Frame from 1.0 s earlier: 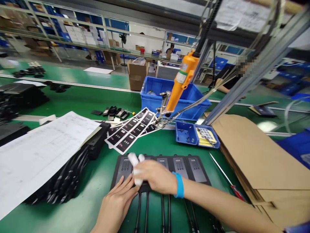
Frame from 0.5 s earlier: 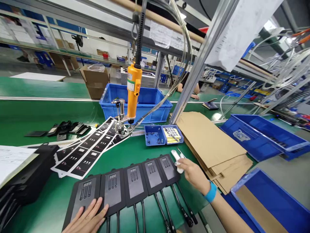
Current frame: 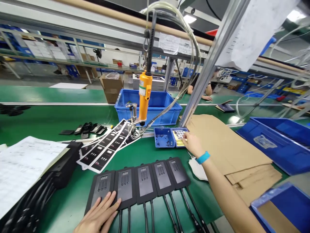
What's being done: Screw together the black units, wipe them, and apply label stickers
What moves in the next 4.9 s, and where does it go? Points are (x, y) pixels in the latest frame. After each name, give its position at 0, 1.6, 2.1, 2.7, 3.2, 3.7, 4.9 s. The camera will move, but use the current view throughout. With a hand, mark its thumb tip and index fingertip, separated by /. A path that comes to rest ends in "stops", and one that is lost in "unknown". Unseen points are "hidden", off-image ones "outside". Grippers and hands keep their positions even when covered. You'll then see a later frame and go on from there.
small yellow and black screwdriver: hidden hidden (91, 131) (99, 163) (126, 180) (125, 174) (142, 150)
left hand: (114, 215)/(122, 198) (111, 213)/(118, 204) unknown
right hand: (183, 139)/(184, 139) (127, 142)/(128, 144) (103, 128)/(102, 134) (110, 164)/(109, 160) (135, 181)/(131, 177) (135, 175)/(131, 173) (146, 158)/(144, 153)

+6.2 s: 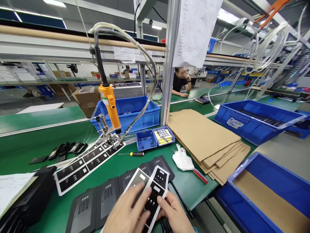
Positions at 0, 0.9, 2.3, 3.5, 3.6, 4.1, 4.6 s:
label backing sheet: (145, 201) (147, 203) (135, 217) (123, 206) stops
black label sticker: hidden (159, 191) (144, 209) (162, 166) stops
left hand: (144, 204)/(148, 181) (164, 171)/(160, 178) (157, 184)/(150, 189) (162, 199)/(161, 182) (162, 199)/(161, 182) (164, 196)/(161, 182) (164, 193)/(162, 182)
right hand: (158, 197)/(151, 193) (169, 181)/(164, 181) (158, 191)/(156, 191) (159, 154)/(161, 156) stops

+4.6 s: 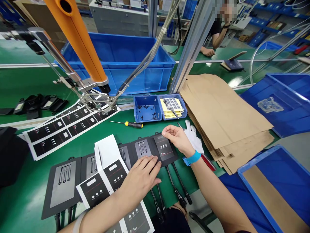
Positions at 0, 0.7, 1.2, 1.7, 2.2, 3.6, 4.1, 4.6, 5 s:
label backing sheet: (110, 188) (110, 188) (110, 188) (110, 188) (110, 188) (117, 219) outside outside outside
black label sticker: (116, 175) (116, 175) (116, 175) (116, 175) (116, 175) (123, 193) outside outside (148, 220)
black label sticker: (94, 190) (94, 190) (94, 190) (94, 190) (94, 190) (100, 208) outside outside hidden
left hand: (163, 178)/(161, 163) (162, 180)/(164, 162) (161, 180)/(164, 162) (161, 180)/(163, 162) (161, 179)/(163, 161) (97, 196)/(102, 188) outside outside/(124, 225) (114, 210)/(128, 210)
right hand: (162, 133)/(163, 134) (161, 134)/(162, 134) (160, 135)/(162, 134) (161, 136)/(161, 134) (164, 134)/(163, 132) (128, 190)/(123, 166) (137, 229)/outside (144, 226)/outside (166, 191)/(166, 196)

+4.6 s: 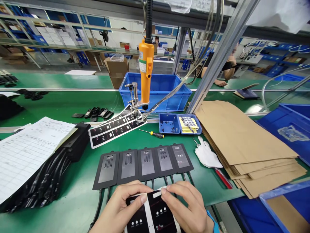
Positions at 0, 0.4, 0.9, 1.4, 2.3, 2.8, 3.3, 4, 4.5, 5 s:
label backing sheet: (149, 212) (149, 212) (160, 209) (161, 210) (154, 213) (153, 218) (152, 217) (160, 206) (157, 210) (157, 210)
black label sticker: (161, 212) (175, 189) (165, 158) stops
black label sticker: (137, 217) hidden hidden hidden (145, 212) (142, 216) (143, 213) (147, 154) (146, 163) (146, 162)
left hand: (149, 195)/(157, 194) (147, 187)/(155, 193) (144, 188)/(158, 172) (145, 190)/(162, 172) (149, 185)/(148, 170) (145, 190)/(145, 193) (139, 186)/(146, 191) (132, 200)/(144, 208) (132, 190)/(138, 177) (128, 191)/(140, 176)
right hand: (171, 197)/(160, 190) (190, 165)/(189, 170) (164, 145)/(165, 146) (165, 146)/(165, 147) (154, 193)/(155, 185) (154, 196)/(154, 193) (156, 195)/(149, 200) (159, 142)/(160, 145) (146, 148)/(148, 150) (146, 148)/(148, 151)

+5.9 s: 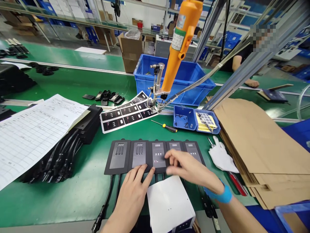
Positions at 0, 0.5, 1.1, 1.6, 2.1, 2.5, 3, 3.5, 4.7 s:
label backing sheet: (170, 205) (165, 203) (143, 221) (122, 207) (129, 208) (131, 208) (129, 208) (130, 208) (87, 218)
black label sticker: hidden hidden (159, 224) (122, 218) (137, 156) (137, 156) (138, 156) (131, 159) (131, 159)
black label sticker: hidden hidden (126, 230) (104, 211) (114, 212) (116, 212) (114, 212) (115, 209) hidden
left hand: (136, 183)/(153, 168) (143, 191)/(155, 175) (135, 207)/(132, 195) (116, 180)/(122, 178) (124, 183)/(127, 170) (126, 184)/(130, 170) (122, 182)/(129, 169) (108, 191)/(109, 167) (68, 192)/(79, 177)
right hand: (169, 172)/(166, 159) (193, 216)/(181, 196) (163, 203)/(163, 192) (151, 184)/(149, 189) (140, 143)/(142, 144) (141, 143)/(141, 145) (140, 146)/(140, 142) (125, 185)/(120, 177) outside

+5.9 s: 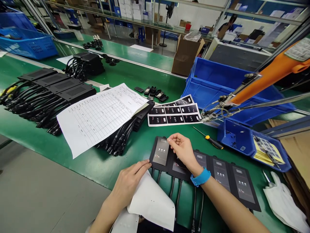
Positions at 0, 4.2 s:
white cloth glove: (283, 202) (259, 186)
black label sticker: (161, 151) (178, 157)
right hand: (167, 139)/(169, 141) (279, 210)/(271, 188)

